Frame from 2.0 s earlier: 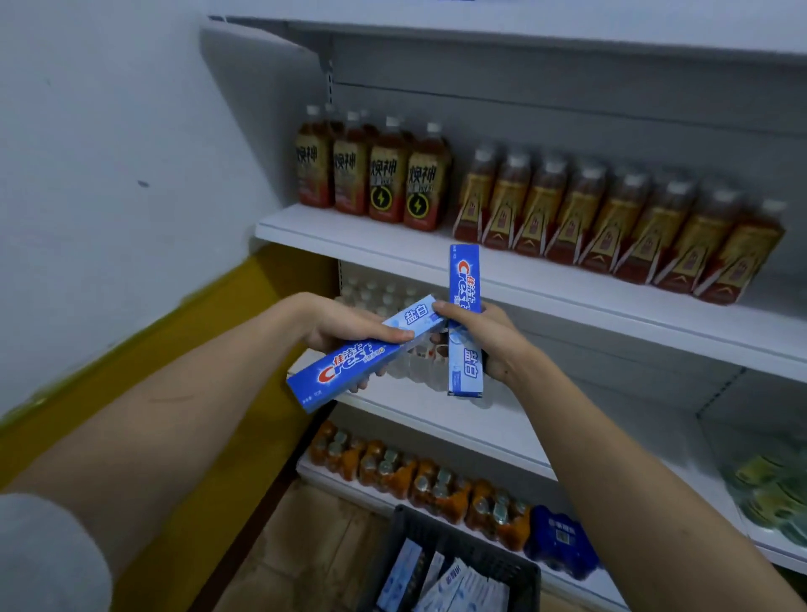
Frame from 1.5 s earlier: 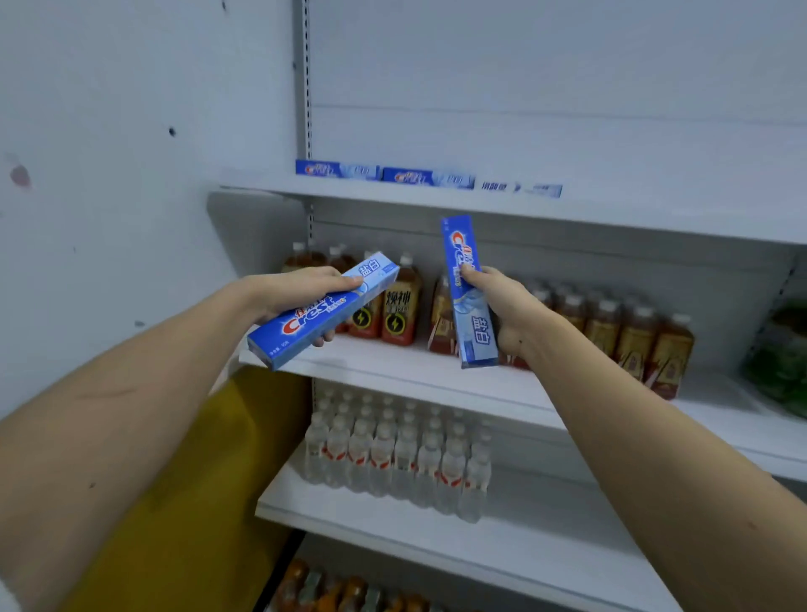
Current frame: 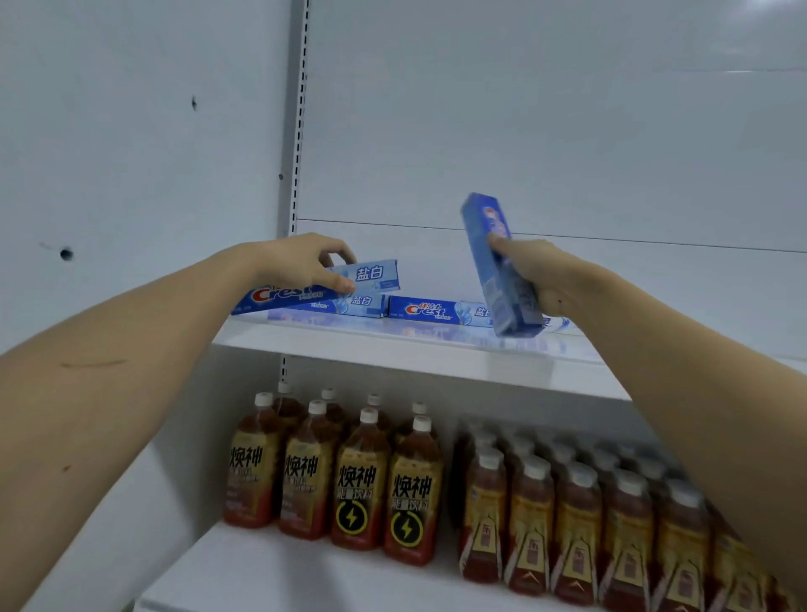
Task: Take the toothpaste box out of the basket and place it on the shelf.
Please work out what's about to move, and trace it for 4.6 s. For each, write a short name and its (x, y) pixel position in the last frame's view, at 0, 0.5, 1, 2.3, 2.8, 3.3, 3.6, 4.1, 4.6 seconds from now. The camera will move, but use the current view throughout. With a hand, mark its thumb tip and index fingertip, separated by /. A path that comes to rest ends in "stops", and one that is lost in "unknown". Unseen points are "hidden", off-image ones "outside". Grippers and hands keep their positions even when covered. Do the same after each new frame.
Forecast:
blue Crest toothpaste box: (501, 265) (443, 312) (452, 312) stops
left hand: (354, 284)/(353, 267) (334, 304)/(349, 292) (374, 284)/(375, 274) outside outside outside outside outside outside
right hand: (477, 246)/(485, 261) (441, 310)/(440, 297) (453, 285)/(459, 287) outside outside outside outside outside outside

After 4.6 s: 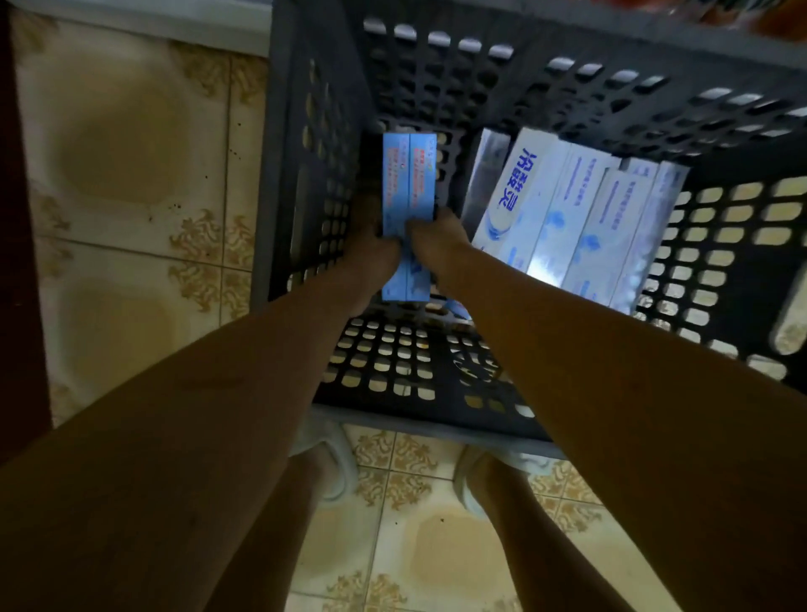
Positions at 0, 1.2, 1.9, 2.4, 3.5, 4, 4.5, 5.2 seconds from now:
blue Crest toothpaste box: (396, 215) (450, 302) hidden hidden hidden hidden hidden hidden
blue Crest toothpaste box: (422, 215) (588, 325) hidden hidden hidden hidden hidden hidden
left hand: (400, 246)/(395, 221) (507, 351)/(492, 311) unknown
right hand: (413, 230)/(418, 221) (563, 328)/(570, 314) unknown

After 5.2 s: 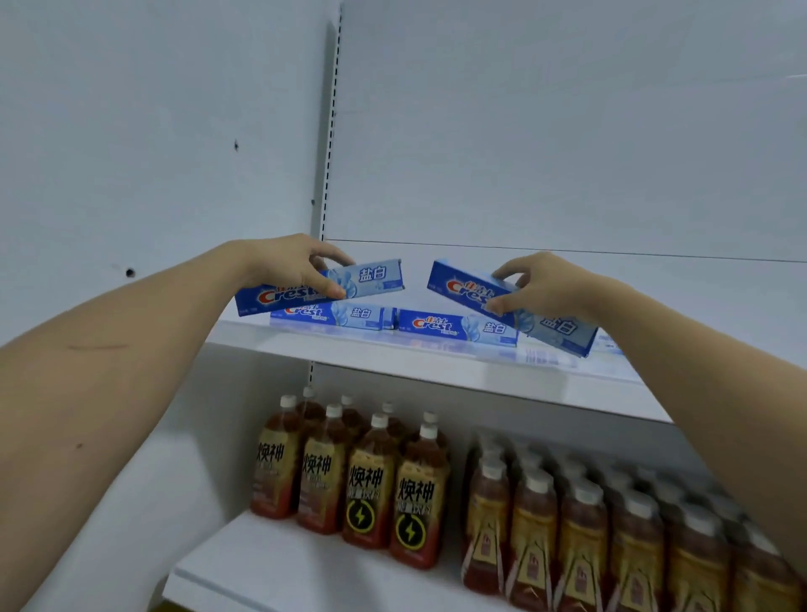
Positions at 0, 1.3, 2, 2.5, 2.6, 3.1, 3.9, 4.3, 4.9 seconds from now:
blue Crest toothpaste box: (320, 286) (325, 319) stops
blue Crest toothpaste box: (512, 308) (455, 329) stops
left hand: (345, 293)/(356, 268) (400, 269)/(392, 272) (402, 479)/(430, 471) outside outside outside outside outside outside
right hand: (482, 303)/(488, 280) (509, 291)/(503, 293) (659, 523)/(593, 509) outside outside outside outside outside outside

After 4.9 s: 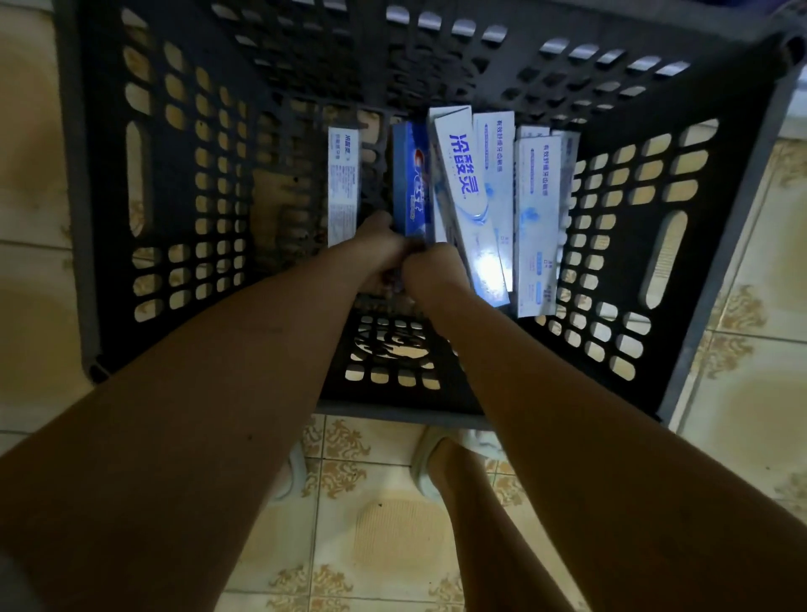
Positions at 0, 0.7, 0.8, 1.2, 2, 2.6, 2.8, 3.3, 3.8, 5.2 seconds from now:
blue Crest toothpaste box: (411, 196) (339, 223) (335, 239) (325, 275) outside hidden hidden hidden hidden hidden
white Lengsuanling toothpaste box: (472, 206) (472, 206) (472, 206) (470, 194) (584, 191) hidden hidden hidden hidden hidden
left hand: (426, 237)/(406, 231) (359, 250)/(350, 234) (379, 268)/(382, 180) (370, 301)/(375, 252) unknown
right hand: (413, 257)/(415, 258) (417, 239)/(408, 226) (418, 252)/(407, 235) (470, 199)/(508, 189) (787, 361)/(767, 110) unknown

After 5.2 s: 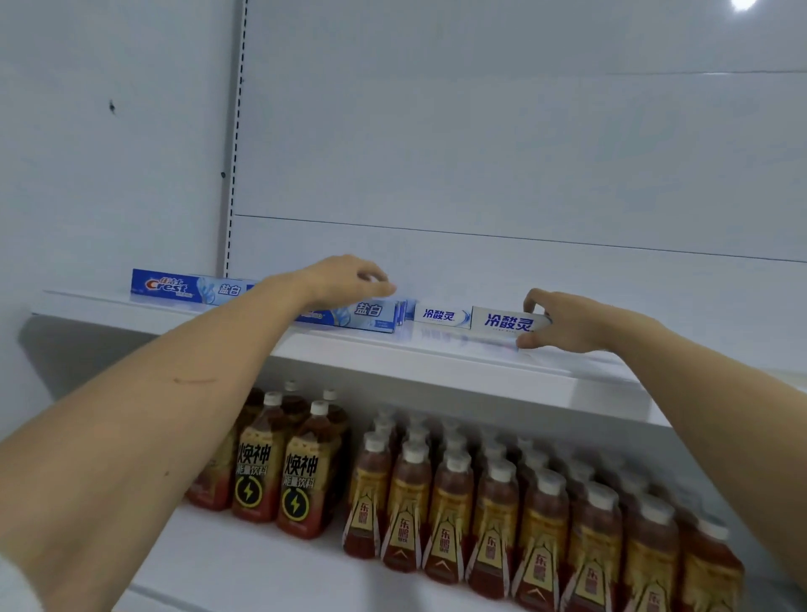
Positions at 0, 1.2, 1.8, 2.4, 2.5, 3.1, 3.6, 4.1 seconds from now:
white Lengsuanling toothpaste box: (530, 328) (581, 334) (588, 336) (588, 336) (588, 336) hidden hidden hidden
left hand: (394, 292)/(389, 286) (495, 276)/(479, 278) (501, 283)/(482, 288) (482, 434)/(480, 413) (479, 548)/(476, 516) outside outside outside
right hand: (515, 341)/(527, 317) (582, 332)/(564, 313) (565, 312)/(559, 309) (635, 435)/(580, 416) (644, 553)/(580, 518) outside outside outside

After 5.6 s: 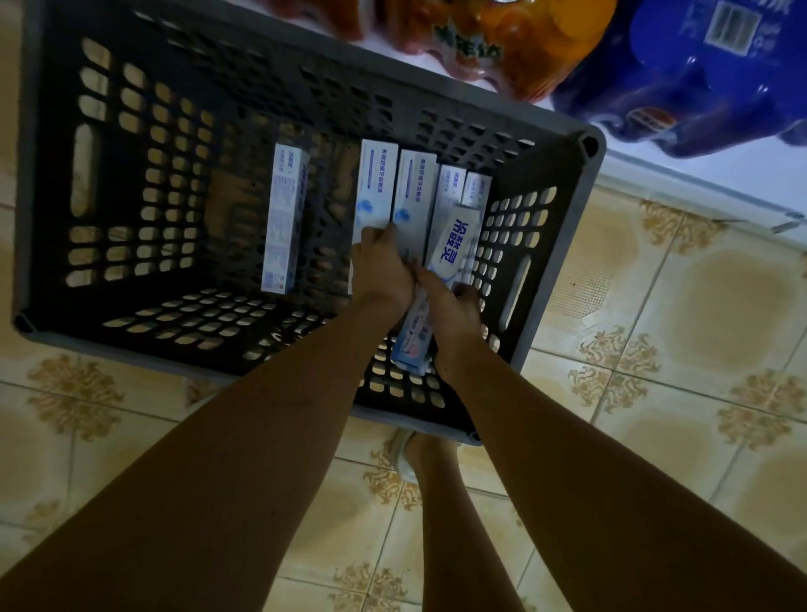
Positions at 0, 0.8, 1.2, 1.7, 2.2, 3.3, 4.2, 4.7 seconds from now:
white Lengsuanling toothpaste box: (435, 288) (444, 262) (450, 266) (423, 307) hidden hidden hidden hidden
white Lengsuanling toothpaste box: (411, 221) (411, 221) (415, 240) (382, 292) hidden hidden hidden hidden
left hand: (401, 255)/(392, 225) (417, 224)/(383, 223) (404, 235)/(395, 233) (382, 312)/(391, 279) unknown
right hand: (421, 272)/(438, 280) (431, 241)/(435, 254) (431, 251)/(435, 256) (375, 302)/(408, 300) unknown

